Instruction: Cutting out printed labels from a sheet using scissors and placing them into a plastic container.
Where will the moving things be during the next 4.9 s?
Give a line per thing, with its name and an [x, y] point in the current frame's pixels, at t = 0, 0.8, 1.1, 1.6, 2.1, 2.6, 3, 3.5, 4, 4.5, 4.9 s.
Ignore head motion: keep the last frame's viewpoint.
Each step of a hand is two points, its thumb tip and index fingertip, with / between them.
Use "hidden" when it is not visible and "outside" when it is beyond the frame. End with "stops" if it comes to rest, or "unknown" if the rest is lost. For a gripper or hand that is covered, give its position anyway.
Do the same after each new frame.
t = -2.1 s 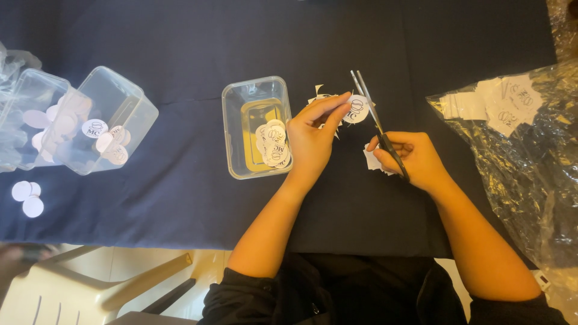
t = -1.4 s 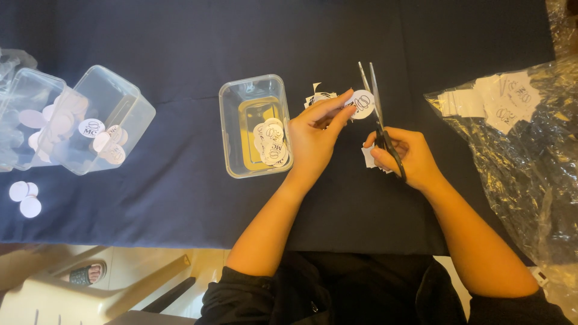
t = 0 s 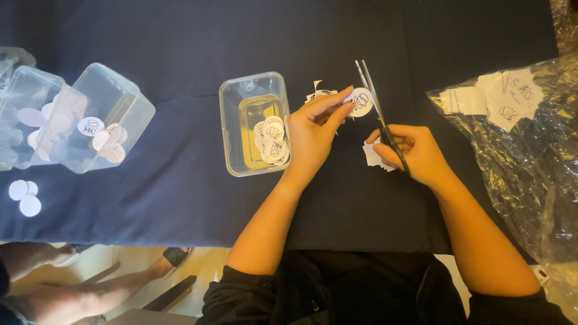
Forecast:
round white MC label: [359, 102] [360, 104] [360, 104] [359, 105] [356, 105] [357, 106] [354, 105] [358, 110] [357, 113] [362, 133] [347, 113]
left hand: [353, 105]/[348, 87] [352, 106]/[349, 87] [353, 105]/[350, 87] [350, 105]/[350, 88] [348, 105]/[347, 87] [348, 105]/[347, 86] [346, 103]/[349, 91] [349, 109]/[348, 103] [347, 115]/[345, 110] [354, 128]/[360, 122] [343, 113]/[349, 102]
right hand: [375, 146]/[372, 143] [375, 146]/[375, 144] [376, 144]/[376, 143] [381, 148]/[381, 144] [378, 146]/[379, 146] [373, 140]/[374, 142] [373, 142]/[372, 143] [374, 139]/[371, 143] [376, 136]/[363, 143] [374, 141]/[363, 147] [381, 136]/[369, 141]

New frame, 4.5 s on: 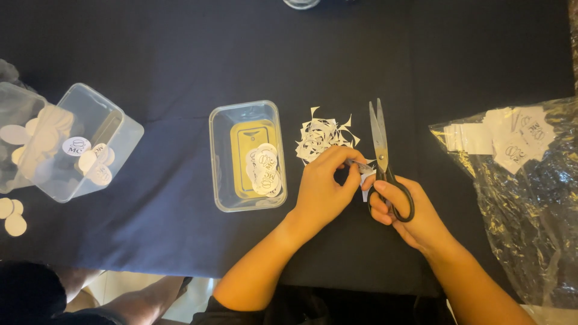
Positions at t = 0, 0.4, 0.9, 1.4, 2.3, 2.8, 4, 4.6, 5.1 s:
black-handled scissors: [382, 160] [393, 153] [416, 141] [409, 147] [423, 144] [432, 143] [401, 147] [393, 152] [383, 159]
round white MC label: [363, 169] [348, 149] [342, 137] [305, 142] [249, 150] stops
square white MC label: hidden hidden [396, 190] [396, 190] [403, 183] [382, 166] [345, 140] [332, 135] [335, 138]
left hand: [355, 165]/[362, 161] [343, 151]/[350, 140] [329, 144]/[346, 126] [261, 141]/[275, 135] [362, 159]/[367, 149] [374, 161]/[369, 149] [338, 137]/[337, 139] [325, 135]/[323, 122] [332, 136]/[329, 131]
right hand: [376, 179]/[363, 182] [383, 173]/[370, 175] [384, 172]/[398, 151] [389, 182]/[407, 158] [395, 163]/[413, 149] [386, 159]/[410, 150] [384, 169]/[400, 148] [374, 187]/[381, 161] [366, 190]/[370, 169]

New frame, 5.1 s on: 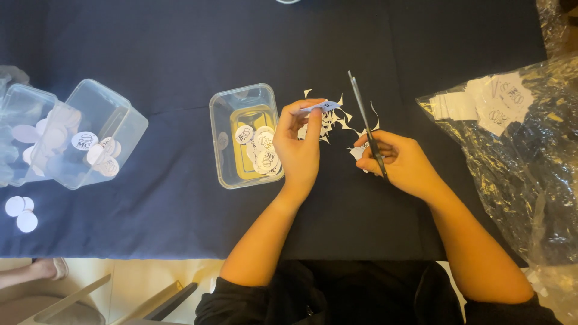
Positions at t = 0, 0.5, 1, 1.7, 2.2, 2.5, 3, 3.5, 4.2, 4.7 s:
black-handled scissors: [369, 133] [366, 138] [366, 142] [369, 138] [370, 137] [370, 137] [370, 136] [362, 136] [363, 135] [406, 113]
square white MC label: [320, 107] [321, 102] [347, 113] [353, 117] [354, 119] [354, 118] [352, 117] [316, 100] stops
left hand: [319, 108]/[315, 104] [320, 112]/[311, 102] [347, 123]/[327, 106] [352, 128]/[346, 113] [354, 129]/[349, 113] [354, 128]/[348, 113] [351, 126]/[346, 113] [317, 110]/[311, 97] stops
right hand: [356, 163]/[359, 144] [353, 168]/[356, 156] [348, 169]/[350, 158] [351, 166]/[351, 156] [351, 164]/[349, 156] [352, 163]/[351, 155] [353, 163]/[352, 156] [353, 160]/[352, 161] [353, 161]/[350, 162] [381, 136]/[381, 127]

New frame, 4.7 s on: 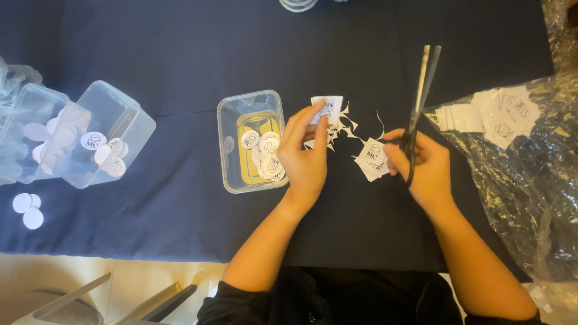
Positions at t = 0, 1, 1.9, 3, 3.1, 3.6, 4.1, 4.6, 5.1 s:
black-handled scissors: [413, 124] [385, 136] [375, 142] [372, 149] [370, 149] [372, 154] stops
square white MC label: [327, 110] [311, 106] [335, 127] [339, 120] [350, 126] [353, 134] stops
left hand: [323, 118]/[321, 104] [312, 114]/[291, 87] [326, 134]/[315, 105] [342, 127]/[339, 111] [351, 132]/[350, 117] [360, 137]/[352, 121] stops
right hand: [386, 146]/[387, 137] [371, 163]/[367, 148] [363, 161]/[355, 160] [358, 175]/[359, 161] [356, 177]/[358, 161] [357, 178]/[359, 165] [356, 177]/[361, 173] [360, 174]/[361, 169] [362, 174]/[362, 170]

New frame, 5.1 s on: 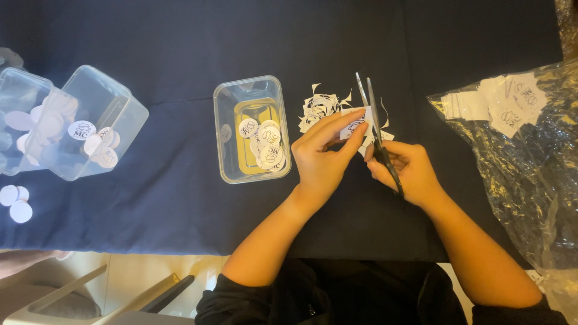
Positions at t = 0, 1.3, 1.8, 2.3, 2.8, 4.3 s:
left hand: [365, 126]/[359, 108] [362, 124]/[347, 98] stops

